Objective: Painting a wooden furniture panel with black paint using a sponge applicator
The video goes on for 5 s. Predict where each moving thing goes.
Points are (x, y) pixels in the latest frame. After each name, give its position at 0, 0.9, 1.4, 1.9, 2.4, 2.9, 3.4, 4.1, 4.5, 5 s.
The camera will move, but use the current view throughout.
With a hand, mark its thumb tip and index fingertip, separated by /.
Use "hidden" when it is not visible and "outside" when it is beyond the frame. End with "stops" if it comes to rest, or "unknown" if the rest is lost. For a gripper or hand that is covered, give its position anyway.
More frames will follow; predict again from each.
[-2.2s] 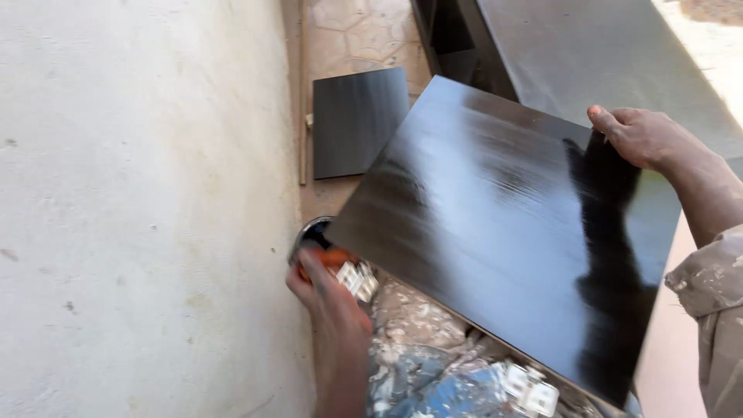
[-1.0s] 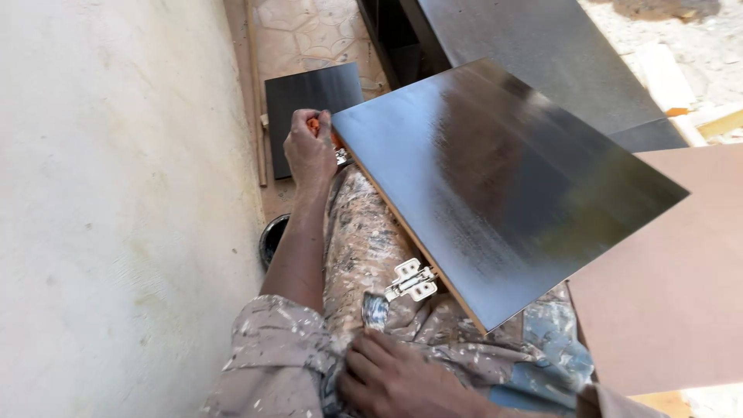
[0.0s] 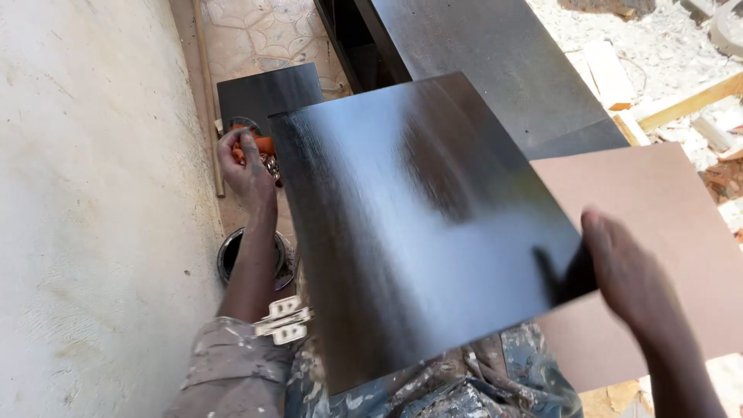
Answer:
large glossy black cabinet door with hinges: (424, 223) (404, 170) (404, 170) (404, 170) (404, 170) (432, 177) (435, 178) (412, 185) (427, 183) (417, 164)
orange cloth sponge applicator with black tip: (246, 137) (283, 252) (294, 254) (291, 255) (282, 243) (279, 122) (287, 109) (297, 277) (294, 285) (262, 324)
left hand: (249, 137)/(245, 132) (281, 259)/(275, 246) (290, 259)/(288, 256) (288, 259)/(288, 259) (278, 230)/(285, 231) (273, 120)/(278, 113) (285, 108)/(287, 103) (305, 261)/(303, 257) (298, 269)/(299, 261) (267, 314)/(273, 302)
right hand: (599, 212)/(593, 230) (316, 332)/(282, 319) (339, 328)/(327, 314) (314, 311)/(302, 303) (309, 173)/(305, 132) (304, 70)/(337, 91) (307, 70)/(339, 75) (346, 320)/(317, 251) (370, 331)/(337, 260) (372, 302)/(333, 228)

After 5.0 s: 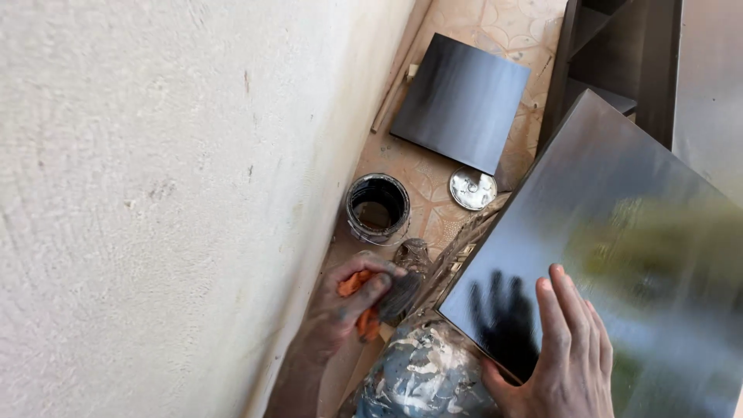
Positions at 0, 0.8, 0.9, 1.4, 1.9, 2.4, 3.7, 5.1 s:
large glossy black cabinet door with hinges: (633, 279) (618, 272) (613, 278) (602, 258) (611, 270) (615, 272) (610, 291) (635, 325)
orange cloth sponge applicator with black tip: (381, 295) (443, 268) (467, 229) (480, 176) (459, 244) (509, 172) (344, 301) (308, 344)
left hand: (395, 292)/(403, 283) (458, 265)/(462, 260) (472, 240)/(477, 232) (488, 174)/(495, 168) (461, 243)/(464, 249) (513, 171)/(527, 172) (358, 291)/(365, 291) (309, 307)/(349, 267)
right hand: (486, 359)/(545, 285) (483, 339)/(550, 292) (481, 339)/(557, 294) (465, 338)/(542, 322) (466, 337)/(524, 323) (464, 340)/(509, 332) (438, 357)/(478, 333) (431, 392)/(499, 311)

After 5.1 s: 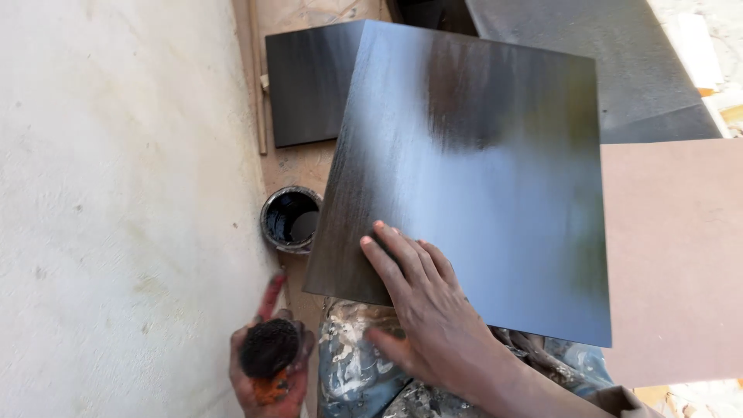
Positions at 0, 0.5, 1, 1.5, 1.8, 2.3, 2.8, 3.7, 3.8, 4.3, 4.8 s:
large glossy black cabinet door with hinges: (467, 180) (472, 190) (456, 202) (444, 187) (433, 178) (416, 163) (441, 167) (435, 160) (432, 161) (426, 169) (417, 176)
orange cloth sponge applicator with black tip: (269, 354) (339, 373) (282, 305) (256, 202) (283, 157) (320, 220) (326, 233) (320, 205) (323, 185) (312, 188) (345, 175)
left hand: (246, 329)/(273, 279) (328, 348)/(363, 299) (274, 268)/(308, 214) (255, 174)/(298, 134) (278, 138)/(297, 118) (314, 227)/(314, 213) (324, 225)/(326, 231) (325, 193)/(328, 185) (334, 170)/(334, 160) (323, 184)/(323, 173) (352, 170)/(351, 161)
right hand: (372, 326)/(370, 238) (513, 42)/(530, 31) (582, 47)/(566, 103) (689, 168)/(612, 201) unknown

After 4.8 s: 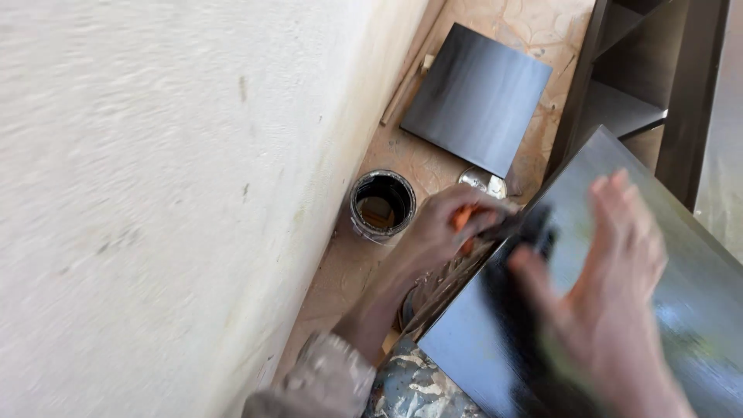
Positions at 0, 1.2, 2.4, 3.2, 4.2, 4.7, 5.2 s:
large glossy black cabinet door with hinges: (615, 319) (612, 361) (615, 348) (619, 383) (662, 307) (566, 234) (567, 306)
orange cloth sponge applicator with black tip: (482, 223) (340, 346) (604, 107) (357, 331) (359, 175) (357, 200) (358, 218)
left hand: (492, 224)/(503, 217) (353, 355)/(369, 346) (606, 104)/(632, 98) (364, 326)/(382, 300) (368, 160)/(367, 158) (351, 203)/(354, 201) (363, 202)/(362, 214)
right hand: (521, 262)/(602, 190) (407, 366)/(513, 324) (422, 380)/(497, 335) (422, 406)/(500, 351) (492, 269)/(496, 221) (526, 154)/(529, 128) (664, 183)/(684, 173)

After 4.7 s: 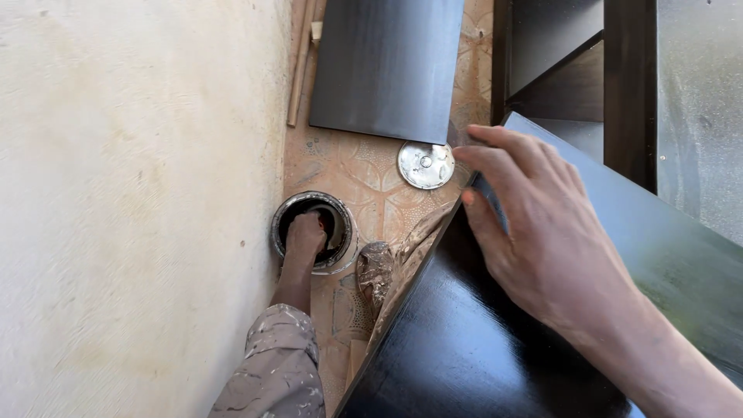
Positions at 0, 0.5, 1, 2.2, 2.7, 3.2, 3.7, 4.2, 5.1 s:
large glossy black cabinet door with hinges: (551, 319) (583, 348) (607, 397) (667, 349) (645, 324) (641, 273) (645, 275) (664, 287) (669, 372)
orange cloth sponge applicator with black tip: (320, 224) (319, 265) outside (465, 109) (384, 169) (431, 79) (447, 46) outside (420, 330)
left hand: (316, 231)/(318, 225) (317, 246)/(322, 258) outside (494, 32)/(485, 94) (367, 162)/(382, 136) (422, 79)/(421, 53) (448, 46)/(453, 24) outside/(413, 404) (432, 317)/(440, 313)
right hand: (465, 200)/(460, 154) (679, 163)/(704, 130) outside/(717, 207) outside (643, 65)/(674, 28) outside/(540, 43) outside/(561, 32) (556, 21)/outside outside

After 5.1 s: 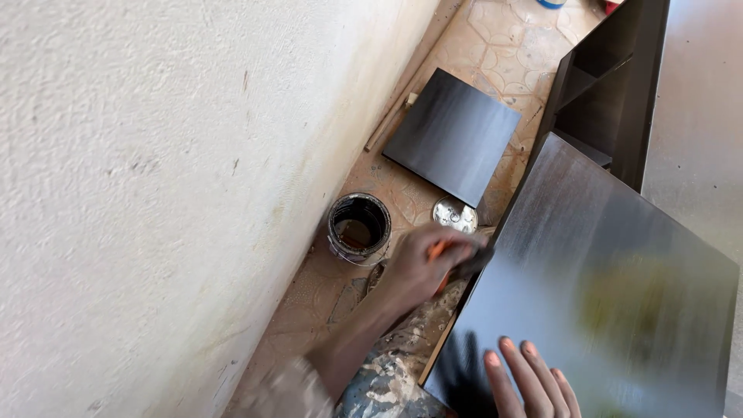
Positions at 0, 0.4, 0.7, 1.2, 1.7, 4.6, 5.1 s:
large glossy black cabinet door with hinges: (598, 308) (613, 306) (618, 304) (620, 290) (613, 297) hidden hidden
orange cloth sponge applicator with black tip: (460, 255) (470, 239) (442, 298) (460, 270) (386, 365) (571, 143) (436, 182)
left hand: (470, 251)/(478, 246) (482, 233)/(483, 224) (454, 297)/(458, 289) (469, 272)/(472, 267) (398, 366)/(406, 339) (562, 136)/(571, 144) (451, 177)/(450, 158)
right hand: (489, 371)/(490, 355) outside/(512, 412) outside/(522, 384) (521, 415)/(518, 374) outside/(513, 375) unknown

